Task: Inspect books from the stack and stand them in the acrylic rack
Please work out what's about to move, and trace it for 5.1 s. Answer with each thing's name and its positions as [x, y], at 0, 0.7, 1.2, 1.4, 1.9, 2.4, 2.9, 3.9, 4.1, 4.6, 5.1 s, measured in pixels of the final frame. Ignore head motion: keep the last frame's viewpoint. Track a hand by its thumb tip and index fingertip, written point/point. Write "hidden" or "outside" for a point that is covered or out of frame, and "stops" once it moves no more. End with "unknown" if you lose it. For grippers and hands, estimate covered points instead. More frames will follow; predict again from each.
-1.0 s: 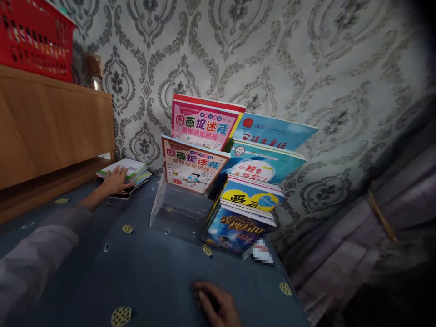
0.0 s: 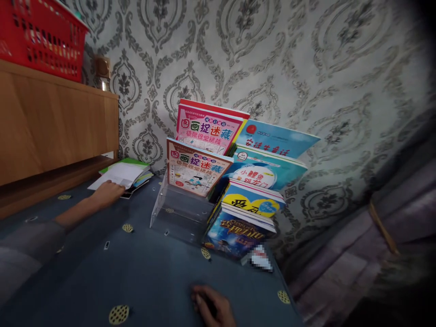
thin white booklet: [117, 177] [148, 283] [165, 311] [178, 321] [174, 319] [175, 323] [178, 325] outside outside outside [191, 326]
left hand: [123, 194]/[122, 196] [154, 268]/[161, 255] [153, 288]/[161, 262] [164, 297]/[172, 268] [168, 302]/[173, 270] [165, 305]/[170, 269] outside outside outside outside [153, 324]/outside

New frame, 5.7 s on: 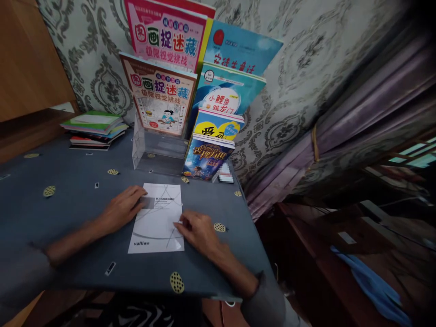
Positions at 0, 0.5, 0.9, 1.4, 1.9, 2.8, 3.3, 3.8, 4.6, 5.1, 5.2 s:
thin white booklet: [159, 216] [153, 214] [156, 213] [155, 213] [157, 211] [158, 212] [153, 211] [152, 210] [157, 92] [161, 98] [162, 98]
left hand: [143, 201]/[146, 195] [137, 196]/[145, 184] [141, 196]/[144, 182] [144, 195]/[149, 185] [158, 254]/[168, 221] [148, 208]/[153, 195] [147, 203]/[155, 199] unknown
right hand: [174, 223]/[177, 223] [138, 225]/[131, 211] [147, 205]/[143, 192] [168, 201]/[168, 187] [168, 201]/[169, 187] [169, 219]/[165, 206] [172, 219]/[165, 206] [169, 218]/[167, 217] [183, 98]/[178, 100] [180, 112]/[181, 97] [178, 115]/[183, 95]

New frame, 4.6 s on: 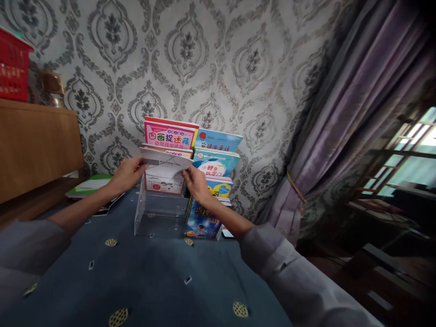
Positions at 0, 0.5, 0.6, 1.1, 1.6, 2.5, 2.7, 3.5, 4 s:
green picture puzzle book: [90, 186] [90, 186] [90, 186] [90, 186] [90, 186] [90, 186] [98, 186] stops
left hand: [147, 165]/[147, 167] [149, 174]/[148, 178] [150, 174]/[149, 178] [151, 174]/[150, 177] [150, 174]/[148, 172] [131, 194]/[130, 192] [110, 201]/[108, 194] unknown
right hand: [184, 172]/[179, 173] [180, 180]/[180, 168] [179, 182]/[182, 166] [175, 185]/[183, 167] [174, 187]/[182, 168] [171, 209]/[176, 188] [169, 251]/[168, 226] [164, 278]/[164, 251] [167, 277]/[164, 253]

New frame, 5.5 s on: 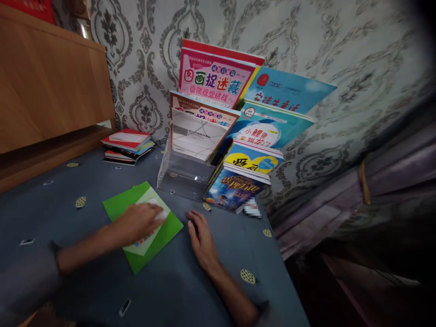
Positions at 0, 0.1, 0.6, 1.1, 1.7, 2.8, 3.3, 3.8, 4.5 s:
green picture puzzle book: [143, 224] [143, 225] [159, 230] [159, 229] [160, 229] [165, 229] [160, 231] [159, 229] [154, 227]
left hand: [160, 218]/[158, 218] [143, 206]/[143, 202] [138, 214]/[137, 211] [144, 207]/[146, 197] [177, 220]/[182, 213] [182, 255]/[197, 250] [172, 261]/[195, 264] [166, 228]/[175, 221] [137, 195]/[149, 190]
right hand: [189, 223]/[184, 214] [188, 225]/[183, 215] [190, 227]/[185, 222] [188, 230]/[184, 223] [200, 222]/[194, 210] [197, 225]/[195, 222] [194, 225]/[193, 221] [192, 226]/[189, 216] [146, 215]/[144, 206]

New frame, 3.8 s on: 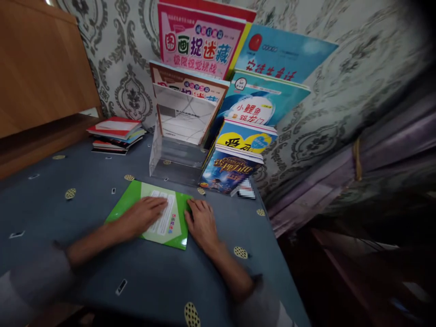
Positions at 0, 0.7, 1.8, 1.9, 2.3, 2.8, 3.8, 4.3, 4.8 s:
green picture puzzle book: [151, 214] [151, 214] [149, 211] [150, 210] [151, 212] [148, 216] [134, 273] [129, 280] [163, 210]
left hand: [160, 213]/[169, 207] [128, 184]/[141, 179] [131, 191]/[140, 186] [132, 191]/[140, 186] [133, 191]/[141, 187] [137, 196]/[143, 187] [119, 307]/[159, 299] unknown
right hand: [186, 210]/[184, 201] [140, 203]/[137, 194] [147, 245]/[147, 220] [152, 239]/[152, 215] [176, 206]/[176, 193] [180, 215]/[179, 201] [169, 322]/[176, 280] [178, 276]/[169, 264] [189, 221]/[193, 238]

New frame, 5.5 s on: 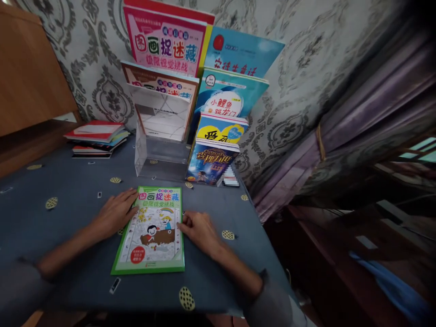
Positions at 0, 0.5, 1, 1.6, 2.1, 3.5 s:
left hand: [136, 206]/[139, 194] [152, 201]/[157, 192] [176, 199]/[182, 193] [172, 194]/[180, 184] [173, 239]/[187, 228] [140, 197]/[142, 186]
right hand: [180, 225]/[182, 228] [178, 221]/[174, 213] [177, 221]/[175, 213] [182, 196]/[179, 189] [179, 197]/[178, 189] [158, 245]/[160, 220]

